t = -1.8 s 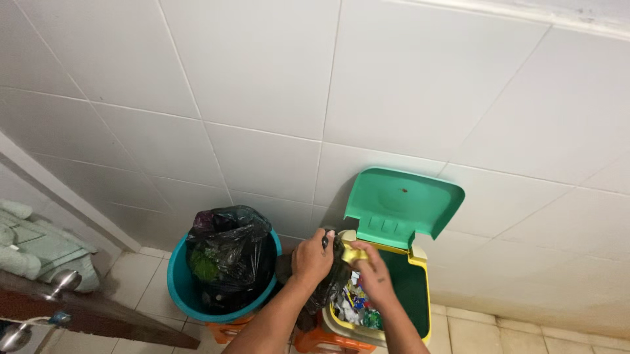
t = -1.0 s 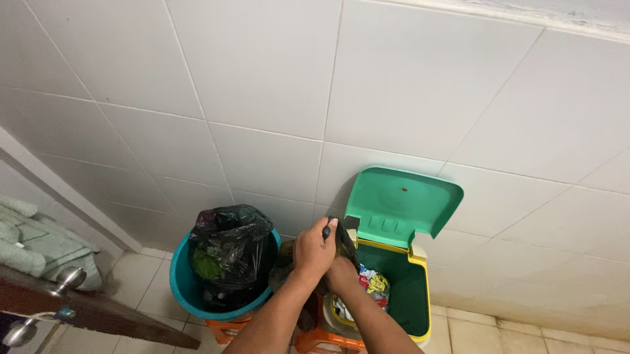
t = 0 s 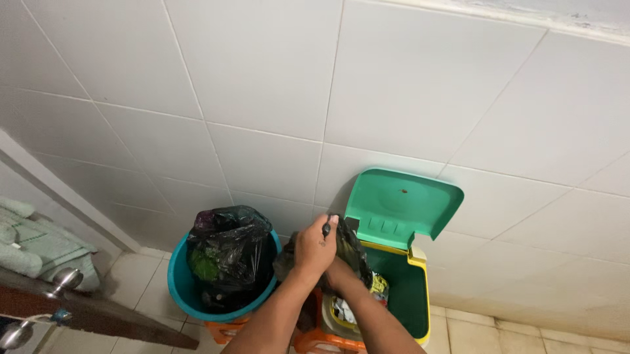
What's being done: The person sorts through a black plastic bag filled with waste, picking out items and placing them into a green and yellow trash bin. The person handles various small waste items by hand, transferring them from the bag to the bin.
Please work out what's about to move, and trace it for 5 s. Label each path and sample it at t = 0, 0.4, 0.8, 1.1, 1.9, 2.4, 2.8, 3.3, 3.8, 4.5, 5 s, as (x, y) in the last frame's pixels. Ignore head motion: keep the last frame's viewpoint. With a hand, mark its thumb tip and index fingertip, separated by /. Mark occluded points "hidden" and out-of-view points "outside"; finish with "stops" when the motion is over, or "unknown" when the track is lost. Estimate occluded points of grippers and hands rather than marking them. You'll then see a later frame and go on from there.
left hand: (336, 217)/(330, 225) (329, 213)/(322, 221) (346, 231)/(323, 205) (345, 235)/(333, 230) (333, 226)/(326, 235) (338, 231)/(333, 237) (339, 226)/(334, 230) (343, 226)/(336, 232) stops
right hand: (318, 265)/(316, 259) (339, 251)/(349, 235) (346, 238)/(348, 232) (348, 229)/(349, 221) (364, 249)/(374, 242) (361, 266)/(372, 255) (357, 273)/(368, 255) (349, 282)/(353, 273) (343, 283)/(343, 276) (348, 286)/(347, 281) (348, 289)/(347, 286)

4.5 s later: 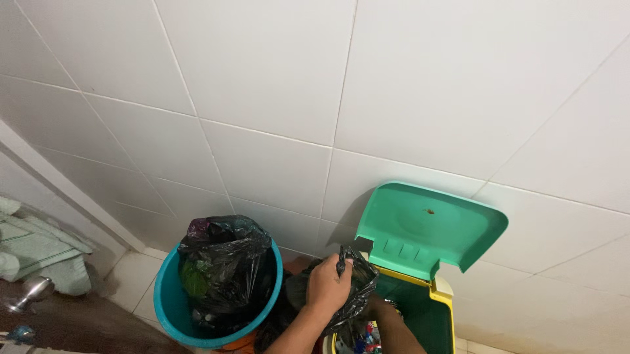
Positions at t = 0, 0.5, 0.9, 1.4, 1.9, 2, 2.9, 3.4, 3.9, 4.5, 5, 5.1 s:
small black plastic bag: (351, 293) (351, 291) (351, 293) (343, 301) (332, 302) (333, 303) (308, 328) (325, 294) (327, 298) (325, 329) (330, 328) (331, 328)
left hand: (351, 260)/(341, 267) (351, 257)/(342, 264) (350, 261)/(342, 267) (340, 261)/(330, 269) (327, 262)/(320, 271) (327, 268)/(320, 273) (327, 264)/(325, 260) (318, 255)/(318, 256) (310, 247)/(308, 242) (347, 274)/(325, 252) (347, 294)/(338, 284) (345, 282)/(338, 278)
right hand: (355, 316)/(354, 309) (355, 320)/(354, 315) (358, 314)/(356, 310) (370, 304)/(371, 303) (395, 297)/(398, 295) (400, 288)/(403, 285) (306, 290)/(307, 275) (318, 314)/(311, 292) (354, 302)/(364, 272) (330, 296)/(337, 268) (351, 278)/(350, 269) (354, 275)/(354, 267)

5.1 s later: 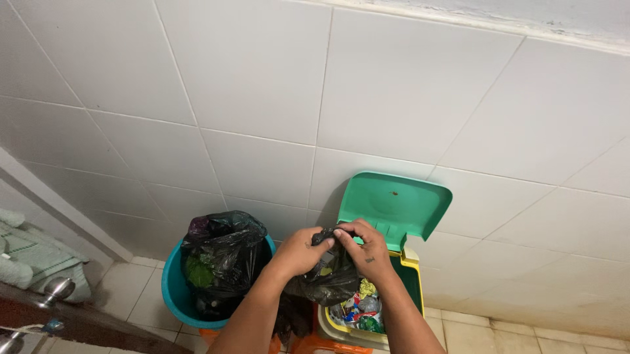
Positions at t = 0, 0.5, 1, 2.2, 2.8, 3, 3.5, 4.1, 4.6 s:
small black plastic bag: (325, 275) (321, 260) (324, 250) (323, 262) (324, 277) (319, 284) (319, 283) (314, 277) (312, 275)
pale yellow scrap: hidden (324, 263) (331, 250) (319, 268) hidden hidden hidden hidden hidden
left hand: (333, 241)/(327, 241) (317, 220)/(314, 223) (315, 220)/(312, 224) (317, 227)/(311, 227) (327, 242)/(319, 241) (327, 244)/(317, 239) (331, 244)/(323, 242) stops
right hand: (339, 234)/(339, 229) (333, 252)/(329, 234) (329, 280)/(336, 226) (344, 264)/(364, 229) (337, 275)/(350, 245) (335, 272)/(355, 249) (337, 296)/(335, 269) (340, 248)/(335, 241) (335, 250)/(330, 247)

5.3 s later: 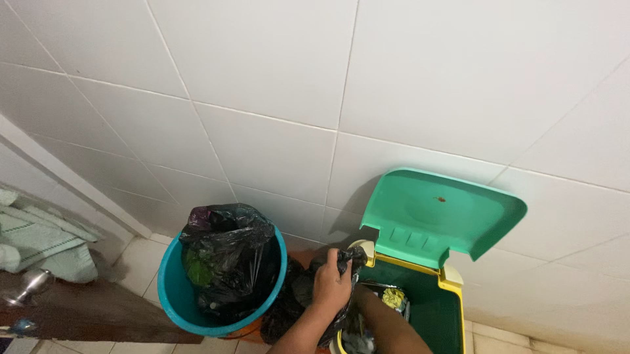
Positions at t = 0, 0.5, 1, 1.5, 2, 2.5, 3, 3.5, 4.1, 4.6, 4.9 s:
small black plastic bag: (320, 295) (328, 301) (331, 302) (337, 311) (339, 312) (344, 301) (348, 310) (345, 318) (332, 313) (341, 313) (350, 311)
brown scrap: hidden hidden (384, 296) (402, 294) hidden hidden hidden hidden hidden hidden hidden
clear plastic wrapper with red stripe: hidden (364, 310) (380, 333) outside outside outside (409, 312) (386, 306) (344, 326) (311, 342) (330, 344)
left hand: (350, 262)/(340, 256) (338, 255)/(323, 242) (335, 260)/(321, 250) (342, 261)/(327, 249) (359, 280)/(346, 259) (348, 257)/(337, 250) (359, 263)/(350, 258) (364, 265)/(354, 259) (358, 260)/(354, 253) (345, 252)/(340, 246) (349, 252)/(346, 249)
right hand: (329, 290)/(334, 289) (366, 299)/(373, 299) (393, 294)/(409, 297) (400, 314)/(412, 305) (355, 277)/(354, 272) (355, 308)/(354, 283) (454, 295)/(464, 286) (374, 285)/(382, 284) (326, 276)/(329, 262) (348, 326)/(343, 294) outside/(333, 330)

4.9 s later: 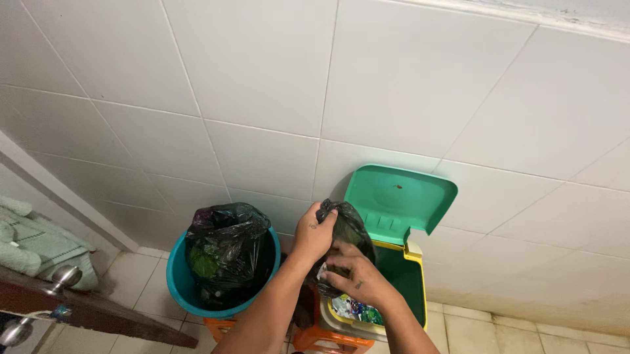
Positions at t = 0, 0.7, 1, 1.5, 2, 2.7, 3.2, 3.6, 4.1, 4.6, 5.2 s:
small black plastic bag: (337, 251) (339, 255) (327, 253) (328, 259) (332, 299) (367, 259) (362, 257) (372, 257) (360, 256) (343, 248) (324, 265)
crumpled white paper: hidden hidden hidden hidden hidden hidden hidden (369, 260) (347, 252) (331, 256) (318, 259)
left hand: (334, 211)/(332, 211) (343, 218)/(342, 214) (326, 211)/(320, 210) (325, 213)/(322, 211) (353, 257)/(343, 220) (343, 225)/(343, 222) (337, 214)/(342, 213) (351, 213)/(347, 214) (348, 208)/(351, 201) (337, 224)/(329, 203) (312, 200)/(314, 202)
right hand: (326, 280)/(326, 266) (331, 270)/(328, 267) (327, 265)/(330, 261) (343, 254)/(354, 236) (343, 252)/(340, 231) (408, 226)/(415, 204) (394, 259)/(397, 243) (421, 226)/(423, 219) (386, 215)/(393, 203) (378, 205)/(375, 209) (339, 297)/(327, 286)

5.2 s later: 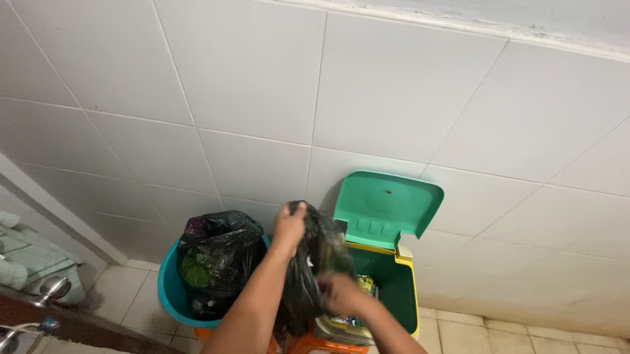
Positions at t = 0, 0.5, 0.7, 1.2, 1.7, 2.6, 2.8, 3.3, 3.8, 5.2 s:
small black plastic bag: (315, 267) (316, 260) (316, 267) (319, 271) (329, 262) (327, 257) (327, 257) (326, 253) (325, 253) (321, 268)
left hand: (302, 203)/(304, 206) (302, 212)/(303, 214) (305, 217)/(306, 220) (311, 222)/(312, 224) (320, 225)/(324, 228) (316, 222)/(319, 224) (316, 224)/(319, 226) (318, 222)/(321, 224) (318, 221)/(321, 222) (314, 224)/(316, 226)
right hand: (331, 298)/(319, 288) (332, 285)/(341, 227) (340, 269)/(347, 246) (361, 254)/(361, 262) (346, 272)/(349, 266) (323, 290)/(323, 283) (322, 291)/(322, 285) (320, 292)/(321, 287) (321, 292)/(322, 288) (349, 274)/(351, 276)

